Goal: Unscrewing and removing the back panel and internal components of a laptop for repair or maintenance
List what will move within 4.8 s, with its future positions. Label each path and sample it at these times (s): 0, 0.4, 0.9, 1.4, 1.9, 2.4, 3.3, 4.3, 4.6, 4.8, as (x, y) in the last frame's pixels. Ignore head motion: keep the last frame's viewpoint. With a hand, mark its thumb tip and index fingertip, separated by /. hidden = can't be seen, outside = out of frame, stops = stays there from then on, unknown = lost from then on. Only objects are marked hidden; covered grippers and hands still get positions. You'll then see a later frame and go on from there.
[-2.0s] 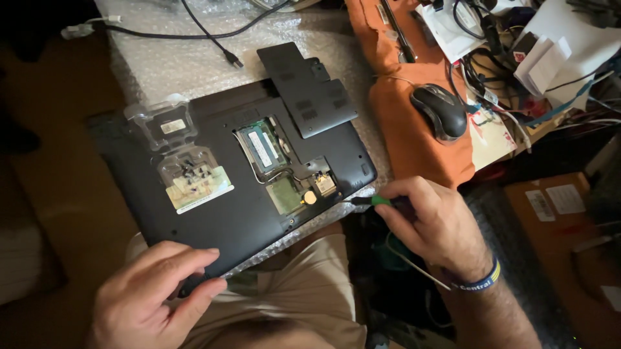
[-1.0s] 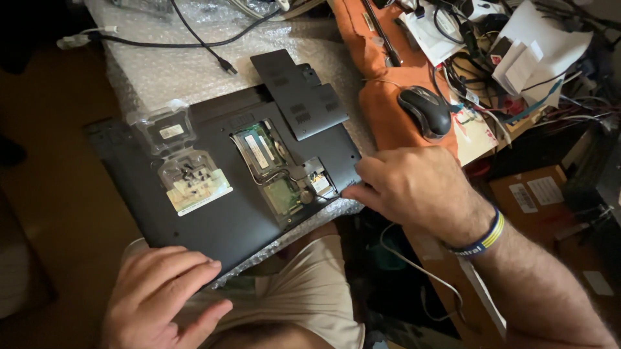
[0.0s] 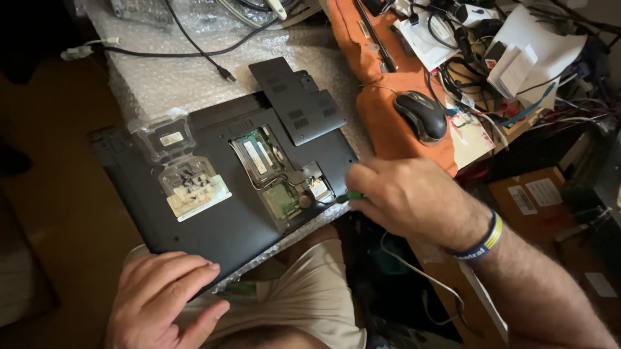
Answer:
green and black screwdriver: (353, 196) (352, 196) (353, 196) (414, 236) (375, 247) (270, 203) (277, 216) (307, 250) (338, 281) (355, 280)
left hand: (227, 298)/(217, 270) (226, 298)/(217, 272) (226, 299)/(216, 272) (207, 311)/(200, 279) (179, 282)/(169, 261) (160, 285)/(148, 265) (194, 234)/(180, 205) (215, 263)/(220, 254) (262, 317)/(260, 300) (278, 302)/(273, 256)
right hand: (351, 203)/(357, 185) (343, 207)/(366, 187) (348, 212)/(361, 185) (427, 242)/(433, 238) (387, 253)/(387, 245) (280, 212)/(284, 199) (287, 223)/(292, 210) (322, 263)/(323, 246) (343, 290)/(346, 267) (363, 287)/(367, 272)

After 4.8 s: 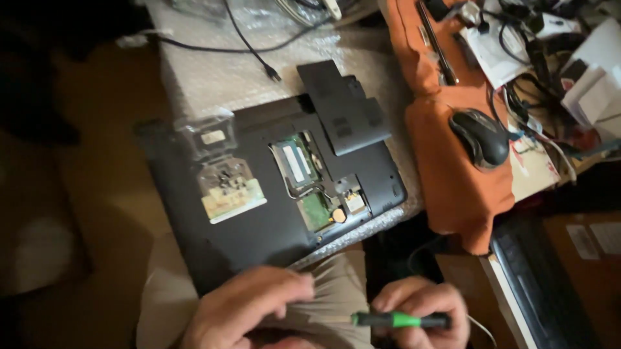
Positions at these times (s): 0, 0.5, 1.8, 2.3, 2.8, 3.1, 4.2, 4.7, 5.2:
green and black screwdriver: (398, 320) (399, 261) (331, 227) (333, 232) (334, 238) (329, 232) (342, 249) (466, 251) (395, 136)
left hand: (314, 338)/(313, 285) (281, 306)/(270, 272) unknown
right hand: (407, 332)/(410, 313) (400, 268)/(412, 261) (332, 256)/(364, 239) (326, 253)/(359, 236) (326, 254)/(367, 241) (332, 246)/(359, 244) (333, 265)/(370, 247) (481, 251)/(472, 245) (378, 151)/(377, 109)

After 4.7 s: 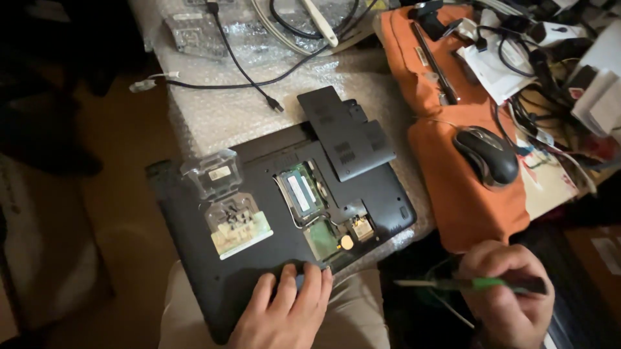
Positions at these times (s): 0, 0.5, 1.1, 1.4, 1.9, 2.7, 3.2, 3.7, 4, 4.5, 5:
green and black screwdriver: (475, 284) (395, 163) (387, 156) (385, 168) (402, 242) (422, 250) (429, 248) (431, 253) (432, 257) (434, 261) (438, 266)
black vented laptop access panel: (344, 135) (340, 133) (342, 136) (339, 143) (342, 211) (370, 213) (375, 208) (376, 211) (376, 215) (377, 218) (379, 222)
left hand: (328, 289)/(325, 274) (324, 299)/(326, 281) (305, 305)/(309, 280) (302, 295)/(307, 277) (309, 306)/(304, 267) (335, 309)/(294, 228) (296, 287)/(285, 208) (290, 273)/(279, 204) (295, 269)/(281, 219) (289, 259)/(282, 215) (273, 227)/(279, 219)
right hand: (491, 285)/(482, 276) (379, 178)/(375, 137) (371, 182)/(358, 123) (366, 195)/(358, 138) (379, 260)/(364, 213) (398, 270)/(391, 218) (400, 267)/(398, 214) (401, 271)/(401, 216) (402, 275)/(401, 221) (404, 278)/(402, 223) (406, 281)/(406, 227)

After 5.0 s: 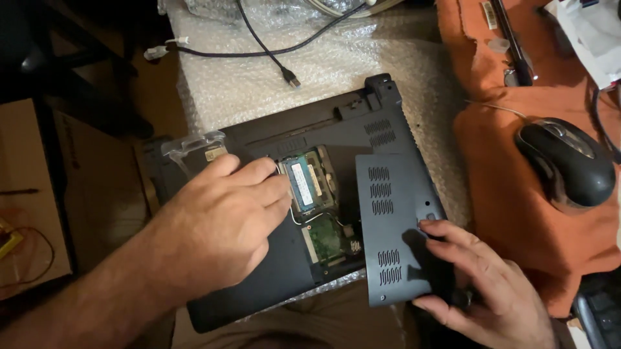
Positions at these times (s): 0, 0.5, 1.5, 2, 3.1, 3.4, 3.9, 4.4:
left hand: (263, 222)/(272, 213) (262, 221)/(273, 225) (267, 228)/(278, 227) (265, 237)/(284, 209) (264, 200)/(278, 185) (261, 202)/(275, 197) (239, 207)/(277, 193) (254, 218)/(282, 206)

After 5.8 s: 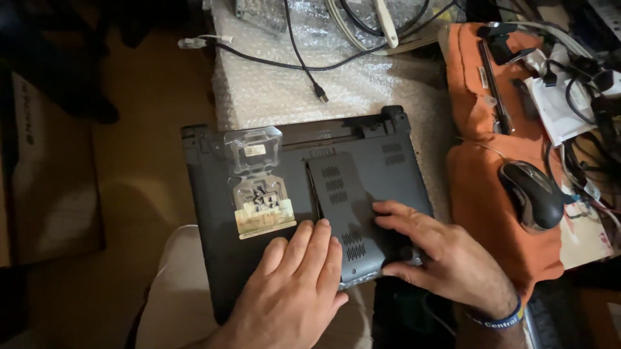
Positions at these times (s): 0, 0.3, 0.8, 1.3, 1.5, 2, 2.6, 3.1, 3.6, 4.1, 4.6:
green and black screwdriver: (411, 255) (412, 256) (400, 261) (396, 263) (428, 257) (425, 245) (421, 244) (410, 247) (401, 246) (393, 264) (395, 259)
left hand: (341, 295)/(335, 241) (345, 296)/(337, 241) (343, 283)/(330, 232) (342, 280)/(340, 248) (355, 282)/(337, 247) (347, 273)/(330, 204) (347, 278)/(323, 190) (345, 280)/(331, 177) (325, 255)/(327, 173) (330, 274)/(339, 173) (336, 273)/(361, 196)
right hand: (385, 274)/(380, 221) (386, 276)/(378, 222) (380, 268)/(369, 228) (373, 269)/(365, 232) (395, 269)/(398, 221) (402, 261)/(400, 217) (398, 266)/(396, 210) (398, 264)/(392, 212) (387, 266)/(384, 208) (390, 268)/(379, 223) (385, 264)/(380, 223)

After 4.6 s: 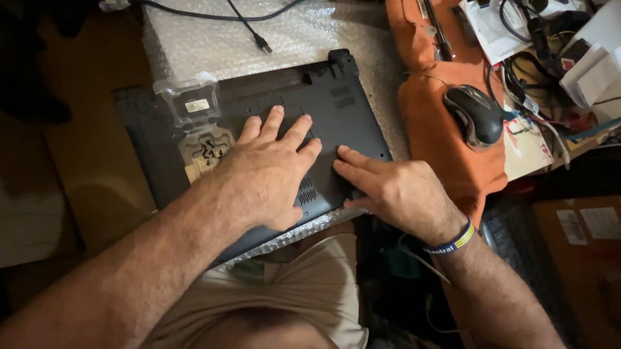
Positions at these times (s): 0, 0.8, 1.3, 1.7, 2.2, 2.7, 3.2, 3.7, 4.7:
green and black screwdriver: (357, 194) (360, 191) (365, 192) (381, 191) (415, 198) (408, 189) (402, 189) stops
black vented laptop access panel: (316, 163) (316, 162) (319, 167) (326, 168) (323, 151) stops
left hand: (302, 215)/(317, 140) (282, 193)/(301, 117) (311, 203)/(321, 146) (326, 221)/(321, 144) (327, 217)/(334, 158) (325, 216)/(337, 155) (328, 220)/(341, 151) stops
right hand: (349, 201)/(339, 162) (346, 203)/(337, 159) (344, 206)/(336, 165) (358, 199)/(361, 161) (433, 202)/(436, 183) (419, 193)/(423, 175) (409, 195)/(416, 186) stops

